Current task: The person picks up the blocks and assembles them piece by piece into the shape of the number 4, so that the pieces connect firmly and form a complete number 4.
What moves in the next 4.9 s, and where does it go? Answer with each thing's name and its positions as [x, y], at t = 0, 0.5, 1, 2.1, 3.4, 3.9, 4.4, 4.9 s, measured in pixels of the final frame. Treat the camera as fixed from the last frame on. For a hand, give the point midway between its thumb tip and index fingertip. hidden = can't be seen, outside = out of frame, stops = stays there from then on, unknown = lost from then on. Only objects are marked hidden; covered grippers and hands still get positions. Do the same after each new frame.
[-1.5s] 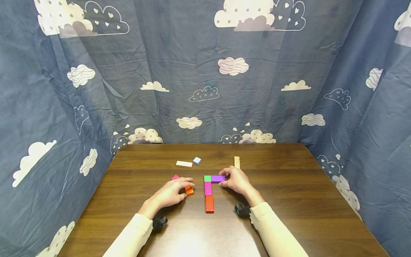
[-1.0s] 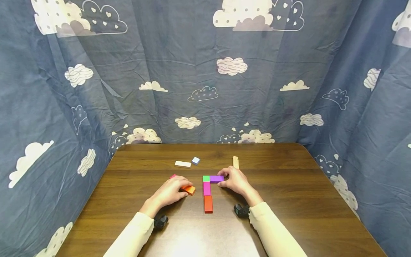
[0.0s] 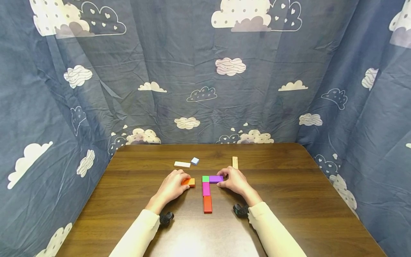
orange rectangular block: [189, 183] [192, 178] [194, 179] stops
left hand: [196, 182] [200, 178] [202, 179] [204, 179] [202, 173] [202, 176] stops
right hand: [223, 180] [223, 180] [223, 180] [223, 180] [232, 168] [237, 160] stops

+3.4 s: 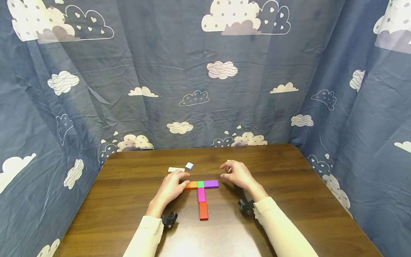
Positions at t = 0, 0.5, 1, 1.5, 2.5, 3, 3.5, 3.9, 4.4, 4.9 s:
tan wooden block: [229, 166] [229, 166] [229, 167] [230, 167] [230, 166] [231, 166] [228, 162] [224, 163] [216, 164] [207, 166]
right hand: [226, 172] [232, 163] [234, 163] [233, 164] [233, 164] [235, 162] [233, 159] [228, 159] [219, 160] [211, 163]

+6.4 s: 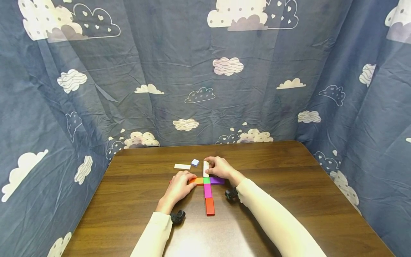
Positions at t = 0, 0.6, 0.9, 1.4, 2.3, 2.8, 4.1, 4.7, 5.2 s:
left hand: [203, 180] [203, 180] [203, 180] [203, 179] [195, 167] [198, 162] [201, 162] [198, 161] [195, 166]
right hand: [211, 165] [211, 167] [211, 167] [211, 167] [216, 166] [222, 176] stops

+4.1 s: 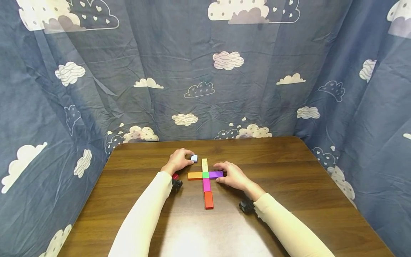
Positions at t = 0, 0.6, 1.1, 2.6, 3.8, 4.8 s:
light blue square block: [194, 158] [191, 157] [188, 160] [185, 176] stops
left hand: [200, 158] [197, 157] [194, 161] [191, 176] [191, 175] [187, 160]

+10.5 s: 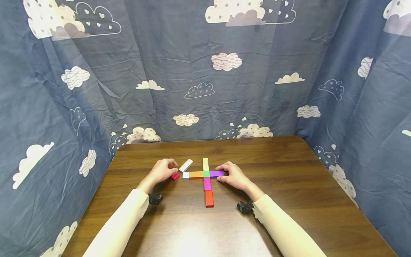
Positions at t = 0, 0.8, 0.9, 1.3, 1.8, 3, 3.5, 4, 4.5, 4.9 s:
small crimson square block: [175, 176] [175, 175] [175, 175] [174, 176] [170, 176] [172, 170] [180, 161] [188, 155] stops
left hand: [184, 168] [183, 174] [184, 174] [182, 175] [180, 176] [181, 168] [187, 158] [195, 152] stops

